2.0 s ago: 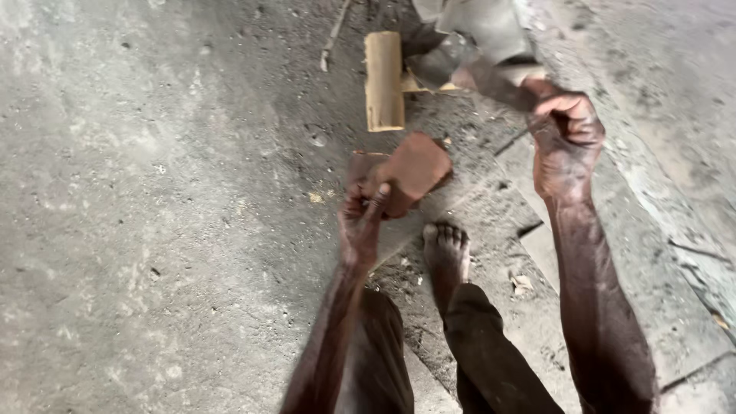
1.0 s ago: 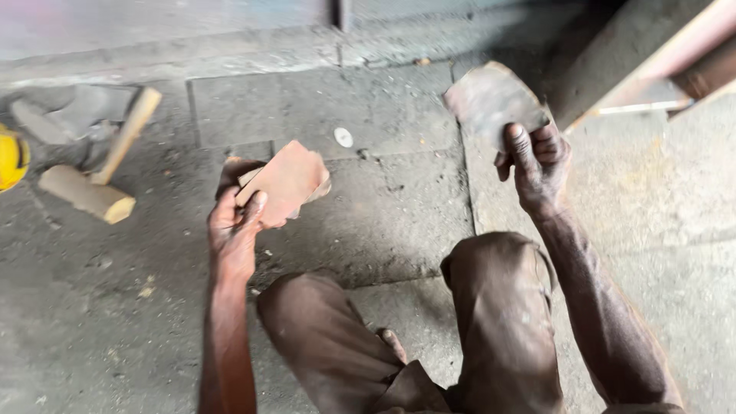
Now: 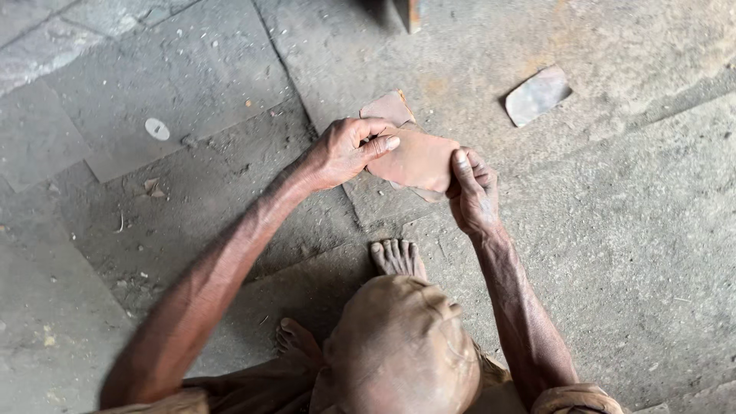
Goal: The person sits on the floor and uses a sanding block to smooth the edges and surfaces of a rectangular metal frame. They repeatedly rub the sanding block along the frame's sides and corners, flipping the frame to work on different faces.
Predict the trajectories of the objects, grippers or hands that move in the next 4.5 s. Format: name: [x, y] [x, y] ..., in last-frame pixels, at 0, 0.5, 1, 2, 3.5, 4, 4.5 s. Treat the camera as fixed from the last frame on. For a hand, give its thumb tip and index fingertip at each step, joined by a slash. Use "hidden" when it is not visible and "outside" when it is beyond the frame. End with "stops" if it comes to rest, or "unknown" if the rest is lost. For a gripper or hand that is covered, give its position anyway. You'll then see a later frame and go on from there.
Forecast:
large reddish-brown sandpaper: [415, 159] [424, 126] [447, 161] [455, 94] stops
small pinkish worn sandpaper: [388, 110] [378, 98] [383, 125] [397, 83] stops
dark olive-brown worn sandpaper: [429, 193] [451, 115] stops
left hand: [399, 141]/[399, 143] [386, 140]/[387, 125] [385, 150]/[386, 157] [393, 120]/[376, 82] [377, 203]/[347, 179] [272, 410]/outside outside
right hand: [464, 156]/[446, 158] [488, 131]/[495, 111] [463, 170]/[478, 162] [513, 150]/[512, 142] [622, 197]/[661, 189] [642, 199]/[663, 184] [610, 183]/[539, 165]

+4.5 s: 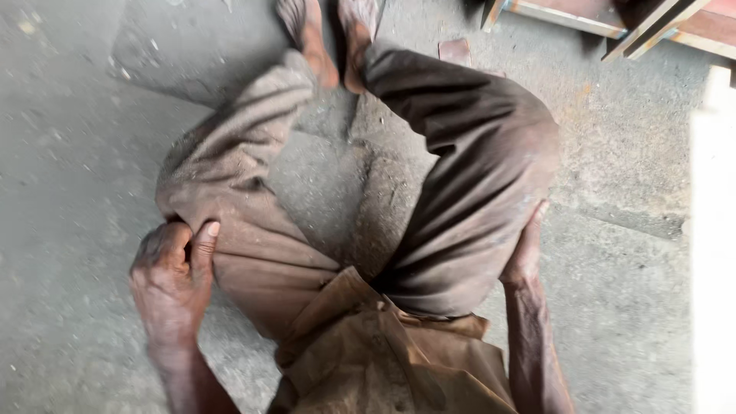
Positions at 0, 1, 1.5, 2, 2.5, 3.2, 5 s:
large reddish-brown sandpaper: [488, 92] [488, 92] [488, 92] [488, 92] [488, 92] hidden [463, 104]
small pinkish worn sandpaper: [454, 52] [454, 52] [454, 52] [451, 67] [449, 80] [489, 138] hidden
left hand: [221, 232]/[195, 256] [464, 74]/[459, 59] [502, 212]/[494, 206] [447, 76]/[441, 42] [443, 95]/[441, 45] [464, 123]/[468, 120] [464, 91]/[476, 57]
right hand: [554, 203]/[509, 189] [567, 257]/[556, 227] [542, 184]/[570, 173] [518, 196]/[521, 190] [524, 192]/[527, 188] [524, 175]/[505, 158] [558, 223]/[569, 217]

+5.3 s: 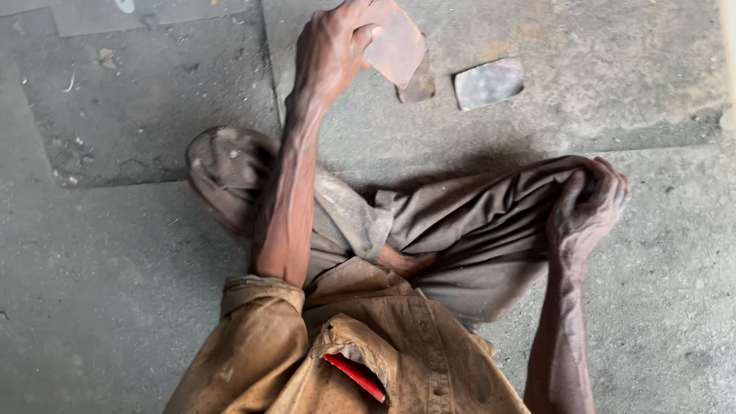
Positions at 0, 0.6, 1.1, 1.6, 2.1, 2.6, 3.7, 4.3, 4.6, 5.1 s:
large reddish-brown sandpaper: [392, 43] [350, 86] [348, 69] [418, 88] [404, 75] [371, 74] [507, 158] [473, 150] [482, 153] [471, 143]
dark olive-brown worn sandpaper: [417, 84] [400, 62] [369, 95] [409, 155] [416, 137] hidden hidden hidden hidden hidden
left hand: [376, 34]/[373, 11] [336, 77]/[323, 70] [332, 65]/[321, 64] [400, 102]/[403, 93] [404, 96]/[407, 67] [354, 65]/[363, 57] [481, 132]/[482, 133] [448, 135]/[461, 125] [457, 134]/[465, 130] [434, 134]/[445, 110]
right hand: [583, 170]/[593, 162] [405, 75]/[435, 16] [441, 120]/[447, 127] [447, 167]/[444, 169] [439, 159]/[436, 157] outside [516, 173]/[505, 150] [511, 170]/[524, 146] [536, 186]/[508, 158] [521, 171]/[538, 135]

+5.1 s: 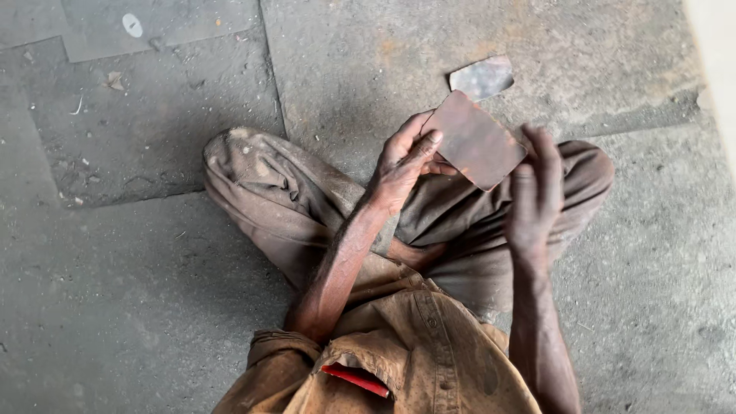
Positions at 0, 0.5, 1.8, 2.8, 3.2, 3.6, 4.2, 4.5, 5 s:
grey-blue worn sheet: [481, 77] [484, 78] [545, 91] stops
large reddish-brown sandpaper: [474, 140] [615, 164] [591, 153] [592, 154] [609, 140] outside hidden hidden hidden
pink rectangular metal panel: hidden hidden outside outside outside [491, 45] [480, 63] [507, 50] [546, 55]
left hand: [439, 134]/[447, 112] [478, 95]/[456, 58] outside outside outside [478, 78]/[452, 23] [424, 107]/[418, 79] [439, 102]/[431, 77] [466, 103]/[454, 70]
right hand: [525, 161]/[538, 126] [602, 172]/[599, 163] [588, 155]/[591, 145] [591, 161]/[582, 153] [616, 149]/[632, 124] [563, 56]/[568, 5] [527, 76]/[543, 19] [499, 88]/[486, 27] [508, 106]/[506, 48]

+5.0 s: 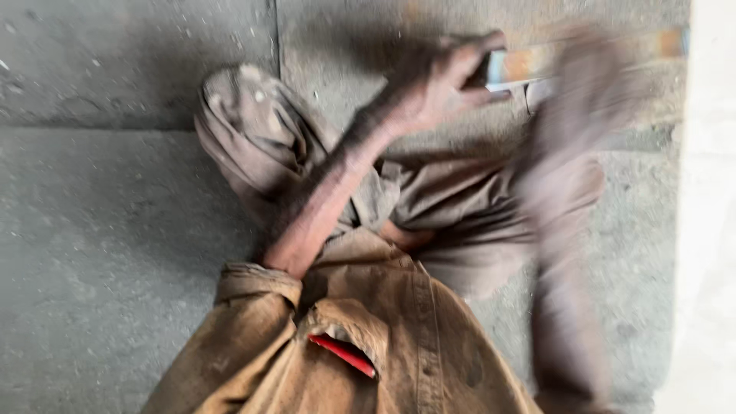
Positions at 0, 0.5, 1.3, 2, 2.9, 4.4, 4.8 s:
large reddish-brown sandpaper: hidden hidden [698, 61] [681, 75] hidden [687, 87] [637, 95]
pink rectangular metal panel: [584, 60] [584, 84] [584, 87] [596, 92] [604, 76] [598, 95] [579, 105]
left hand: [494, 91]/[493, 53] [495, 108]/[497, 74] [495, 110]/[499, 74] [511, 110]/[521, 66] [520, 104]/[527, 49] [520, 109]/[538, 54] [505, 119]/[507, 80]
right hand: [546, 104]/[561, 43] [556, 129]/[578, 74] [609, 112]/[643, 66] [596, 127]/[629, 74] [628, 102]/[666, 50] [623, 136]/[637, 93] [599, 140]/[629, 104]

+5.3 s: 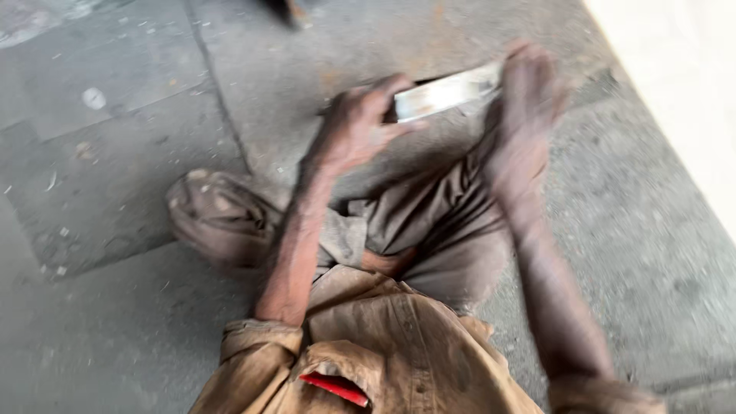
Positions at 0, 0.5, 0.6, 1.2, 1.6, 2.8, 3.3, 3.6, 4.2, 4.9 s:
large reddish-brown sandpaper: [521, 52] [447, 76] [537, 45] [400, 78] [484, 56] hidden hidden hidden hidden [548, 101]
pink rectangular metal panel: [466, 89] [489, 75] [480, 74] [475, 70] [472, 65] [410, 70] [426, 49] [418, 44] [392, 67] [376, 65]
left hand: [416, 121]/[407, 93] [423, 113]/[416, 81] [425, 115]/[412, 81] [407, 112]/[397, 84] [425, 110]/[409, 73] [361, 121]/[336, 69] [367, 103]/[352, 60] [370, 89]/[330, 32] [358, 100]/[346, 65] [477, 29]/outside
right hand: [489, 112]/[495, 67] [471, 117]/[468, 73] [491, 104]/[488, 57] [444, 126]/[433, 85] [498, 121]/[486, 87] [530, 80]/[540, 26] [356, 129]/[353, 79] [349, 96]/[352, 45] [412, 78]/[397, 26] [561, 97]/[587, 53]

